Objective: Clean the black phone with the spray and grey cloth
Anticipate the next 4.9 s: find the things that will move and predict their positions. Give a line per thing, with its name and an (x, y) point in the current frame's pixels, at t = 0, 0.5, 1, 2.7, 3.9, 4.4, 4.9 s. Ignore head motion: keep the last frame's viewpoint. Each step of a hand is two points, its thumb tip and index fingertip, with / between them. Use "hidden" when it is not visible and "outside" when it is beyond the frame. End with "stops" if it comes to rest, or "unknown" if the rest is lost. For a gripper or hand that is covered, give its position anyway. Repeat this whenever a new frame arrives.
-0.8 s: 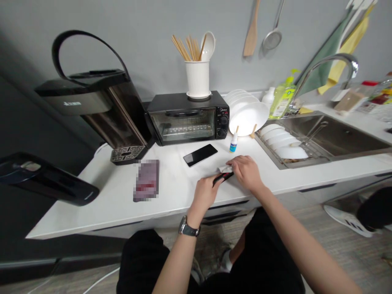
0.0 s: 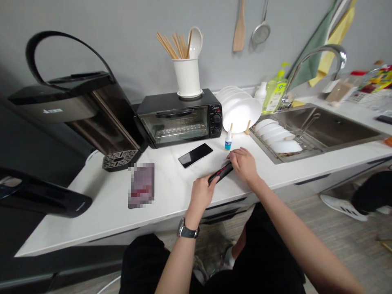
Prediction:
black phone: (222, 171) (217, 175) (225, 170) (223, 170) (210, 171) (214, 175) hidden
grey cloth: (230, 158) (224, 165) (206, 178) (224, 183) (211, 161) (215, 169) (204, 170)
left hand: (217, 176)/(220, 175) (215, 178)/(218, 177) (210, 182)/(214, 183) (228, 170)/(226, 168) (217, 170)/(218, 173) (219, 170)/(219, 176) unknown
right hand: (230, 155)/(226, 161) (223, 159)/(221, 165) (208, 178)/(204, 173) (233, 167)/(215, 166) (218, 159)/(208, 154) (217, 158)/(215, 164) (203, 169)/(197, 159)

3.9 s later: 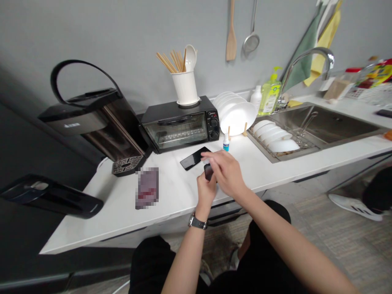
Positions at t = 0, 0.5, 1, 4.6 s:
grey cloth: (207, 162) (212, 168) (202, 170) (209, 180)
right hand: (213, 159)/(204, 155) (213, 159)/(213, 164) (201, 169)/(196, 161) (215, 177)/(206, 175)

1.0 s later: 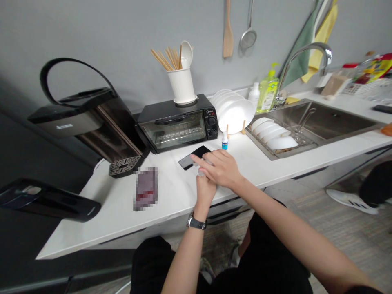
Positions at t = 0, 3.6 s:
grey cloth: (202, 169) (209, 179)
right hand: (200, 168)/(195, 160) (214, 175)/(205, 174)

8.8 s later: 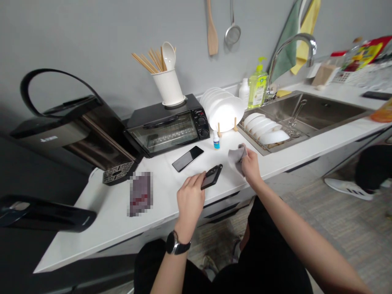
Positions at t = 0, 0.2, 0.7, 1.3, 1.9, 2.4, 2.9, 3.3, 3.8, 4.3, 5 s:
black phone: (209, 178) (217, 180) (209, 183) (207, 182) (208, 181) (211, 179) (211, 179) (207, 180) (211, 180) stops
grey cloth: (237, 158) (239, 164) (225, 170) (222, 172) (224, 175) (206, 185) (204, 181) (223, 173) (214, 186) (201, 178) (204, 179)
left hand: (201, 184)/(208, 173) (209, 185)/(207, 172) (204, 194)/(195, 170) (206, 194)/(196, 172) (204, 197)/(189, 169) (201, 197)/(186, 170) (201, 195)/(185, 170) (204, 196)/(188, 168) (202, 197)/(186, 170) (196, 197)/(187, 171) (194, 192)/(189, 172)
right hand: (240, 144)/(240, 159) (243, 151)/(241, 158) (221, 183)/(215, 171) (221, 184)/(216, 170) (219, 190)/(212, 177) (197, 209)/(194, 189) (190, 204)/(195, 178) (215, 185)/(216, 166) (197, 216)/(197, 185) (184, 203)/(193, 177) (187, 191)/(191, 175)

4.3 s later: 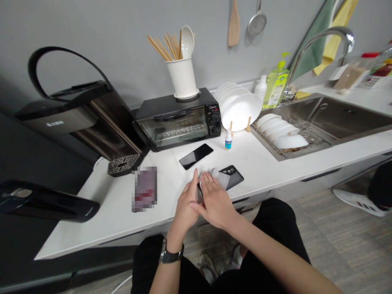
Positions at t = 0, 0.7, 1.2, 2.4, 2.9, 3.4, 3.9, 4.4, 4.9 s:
grey cloth: (210, 179) (213, 180) (242, 173) (225, 189) (213, 181) (230, 175) (234, 182) (213, 185) (238, 170)
left hand: (203, 199)/(195, 170) (201, 193)/(197, 171) (210, 197)/(199, 168) (207, 197)/(199, 171) (199, 194)/(200, 172) (209, 196)/(204, 172) (209, 198)/(202, 171) (200, 198)/(202, 174) (211, 197)/(205, 173)
right hand: (191, 204)/(201, 177) (194, 192)/(199, 174) (226, 182)/(228, 167) (214, 202)/(212, 184) (197, 195)/(201, 178) (220, 183)/(223, 168) (230, 194)/(224, 177) (202, 200)/(199, 182) (231, 179)/(233, 164)

